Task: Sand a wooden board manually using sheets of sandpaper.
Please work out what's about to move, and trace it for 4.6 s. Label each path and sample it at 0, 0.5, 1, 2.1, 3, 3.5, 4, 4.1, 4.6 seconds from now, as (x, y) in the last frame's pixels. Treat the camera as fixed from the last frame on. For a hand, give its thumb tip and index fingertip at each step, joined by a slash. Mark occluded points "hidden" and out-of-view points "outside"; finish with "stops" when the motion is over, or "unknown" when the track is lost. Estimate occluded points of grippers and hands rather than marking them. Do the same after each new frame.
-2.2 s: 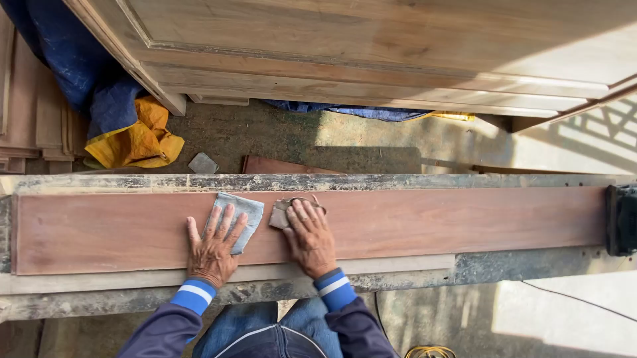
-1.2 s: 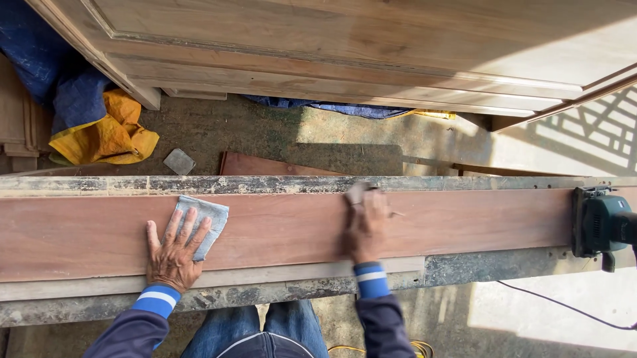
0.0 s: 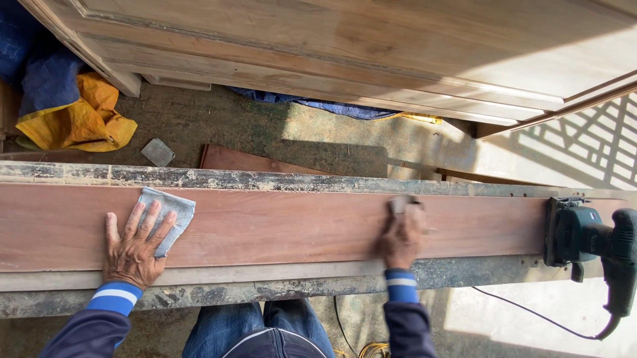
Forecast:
light blue-gray sandpaper sheet: (165, 219) (163, 213) (88, 200) (77, 194) (73, 202) (207, 219) (213, 223) (232, 215) (223, 206)
brown folded sandpaper: (404, 209) (426, 212) (285, 205) (149, 226) (368, 238) (361, 227) (490, 239) (494, 236) (499, 238)
left hand: (164, 253)/(174, 215) (166, 248)/(170, 207) (92, 227)/(93, 195) (77, 228)/(83, 189) (81, 231)/(84, 198) (222, 236)/(220, 210) (257, 229)/(242, 207) (262, 217)/(240, 201) (258, 211)/(246, 190)
right hand: (399, 216)/(407, 205) (415, 218)/(427, 210) (278, 217)/(289, 198) (142, 244)/(145, 220) (352, 238)/(366, 230) (355, 238)/(366, 222) (478, 245)/(487, 238) (485, 247)/(492, 238) (489, 249)/(498, 241)

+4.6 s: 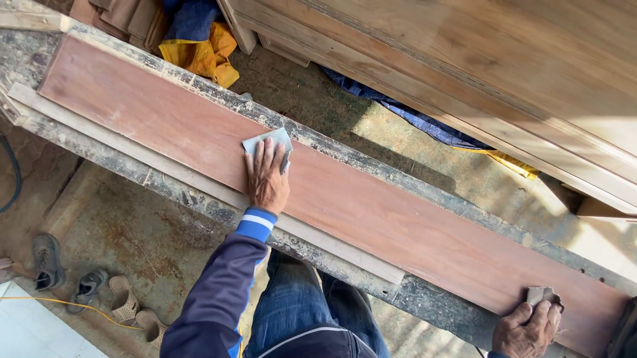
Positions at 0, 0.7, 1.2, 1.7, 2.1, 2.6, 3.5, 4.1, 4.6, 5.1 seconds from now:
light blue-gray sandpaper sheet: (268, 152) (309, 162) (266, 155) (349, 194) (493, 265) (327, 208) (163, 115) (157, 106) (164, 105) (162, 104)
brown folded sandpaper: (543, 300) (547, 300) (549, 296) (541, 298) (542, 301) (547, 298) (320, 149) (295, 138) (328, 152) (326, 149)
left hand: (296, 169)/(292, 145) (325, 172)/(327, 158) (293, 164)/(282, 142) (353, 205)/(364, 188) (485, 284)/(505, 264) (341, 219)/(341, 206) (191, 126)/(174, 102) (184, 125)/(165, 93) (188, 128)/(172, 93) (193, 125)/(171, 93)
right hand: (526, 307)/(541, 304) (530, 310)/(546, 303) (530, 304)/(548, 300) (526, 301)/(542, 301) (525, 303)/(543, 299) (530, 302)/(548, 300) (309, 165)/(319, 142) (291, 155)/(293, 133) (323, 167)/(326, 146) (314, 164)/(318, 142)

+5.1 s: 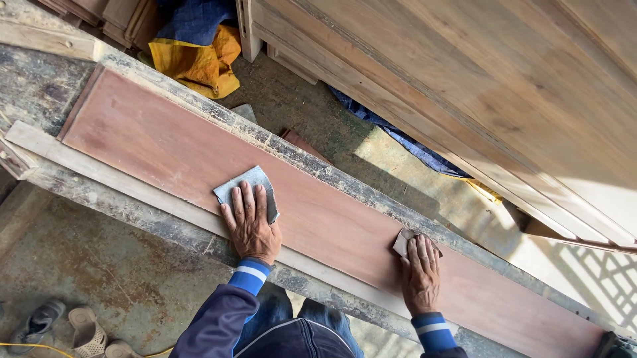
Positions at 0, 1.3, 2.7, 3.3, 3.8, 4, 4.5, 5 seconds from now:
light blue-gray sandpaper sheet: (247, 195) (247, 197) (248, 197) (246, 198) (250, 197) (250, 199) (172, 179) (167, 176)
brown folded sandpaper: (414, 245) (412, 239) (344, 215) (347, 221) (464, 275) (355, 217) (328, 223) (290, 196)
left hand: (276, 214)/(260, 186) (275, 215)/(260, 186) (276, 217)/(261, 190) (276, 216)/(258, 190) (277, 217)/(262, 189) (276, 218)/(262, 189) (204, 190)/(179, 165) (197, 186)/(173, 162)
right hand: (400, 255)/(406, 237) (403, 251)/(410, 234) (334, 229)/(345, 208) (339, 235)/(349, 216) (445, 272)/(459, 263) (345, 232)/(355, 214) (326, 240)/(324, 221) (292, 212)/(286, 190)

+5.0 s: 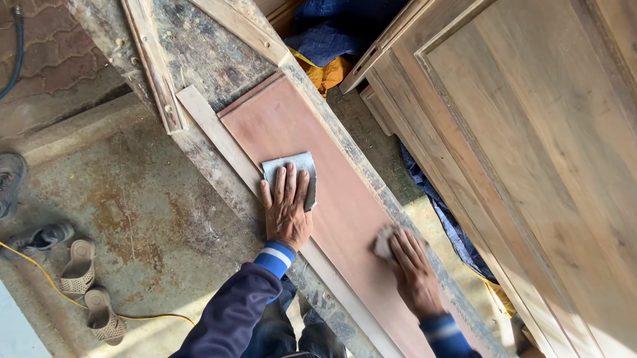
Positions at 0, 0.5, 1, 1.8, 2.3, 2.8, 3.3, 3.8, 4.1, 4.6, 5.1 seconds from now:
light blue-gray sandpaper sheet: (291, 180) (290, 182) (289, 180) (290, 174) (291, 171) (296, 171) (299, 174) (402, 250) (463, 324) outside (464, 355)
brown folded sandpaper: (395, 244) (353, 186) (355, 175) (427, 272) (400, 249) (403, 236) (418, 267) outside outside outside outside
left hand: (311, 199)/(303, 171) (309, 201)/(302, 172) (308, 201)/(302, 170) (312, 199)/(305, 169) (313, 195)/(307, 167) (317, 192)/(310, 166) (320, 193)/(311, 168) (421, 275)/(427, 254) (455, 330)/(468, 318) outside outside/(482, 351)
right hand: (391, 260)/(394, 237) (354, 204)/(353, 179) (351, 193)/(356, 170) (419, 287)/(429, 267) (391, 265)/(405, 244) (396, 252)/(410, 233) (413, 285)/(423, 262) outside outside outside outside

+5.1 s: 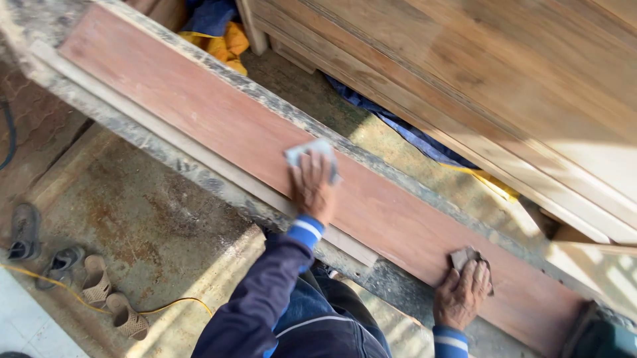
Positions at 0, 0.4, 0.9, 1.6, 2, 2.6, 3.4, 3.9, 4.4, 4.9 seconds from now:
light blue-gray sandpaper sheet: (312, 163) (309, 177) (305, 173) (306, 169) (306, 169) (306, 168) (304, 167) (306, 166) (479, 294) (494, 305)
brown folded sandpaper: (469, 265) (429, 259) (498, 286) (407, 258) (514, 271) (477, 230) (449, 267) (434, 229) (571, 306) (572, 311)
left hand: (333, 178)/(324, 152) (323, 200)/(323, 173) (321, 194)/(321, 167) (322, 195)/(321, 167) (322, 193)/(320, 165) (321, 191)/(320, 164) (320, 190)/(317, 164) (320, 190)/(318, 164) (454, 304)/(493, 297) (470, 316)/(503, 317)
right hand: (455, 270)/(471, 261) (414, 270)/(432, 255) (464, 287)/(503, 285) (374, 273)/(412, 254) (481, 261)/(520, 269) (443, 233)/(482, 230) (424, 283)/(455, 263) (408, 246)/(438, 222) (540, 304)/(575, 307) (537, 306)/(577, 312)

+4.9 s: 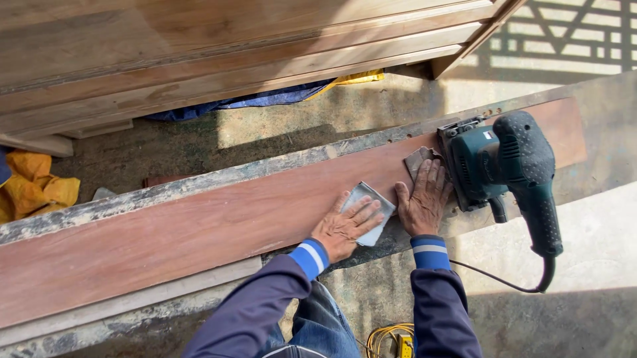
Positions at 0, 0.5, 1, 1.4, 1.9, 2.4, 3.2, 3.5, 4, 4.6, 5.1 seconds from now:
light blue-gray sandpaper sheet: (366, 213) (359, 219) (316, 201) (252, 195) (197, 206) stops
brown folded sandpaper: (424, 166) (425, 170) (422, 167) (422, 167) (351, 165) (336, 164) (260, 191) (343, 159) (356, 161) (353, 163) (311, 169)
left hand: (356, 238)/(378, 217) (346, 242)/(375, 222) (315, 227)/(331, 196) (268, 218)/(268, 186) (217, 225)/(213, 196) stops
right hand: (399, 184)/(429, 162) (402, 189)/(429, 167) (397, 187)/(425, 164) (396, 186)/(425, 164) (332, 186)/(355, 158) (316, 188)/(338, 160) (245, 216)/(263, 181) (315, 179)/(340, 154) (329, 181)/(351, 155) (338, 179)/(356, 158) (304, 186)/(316, 162)

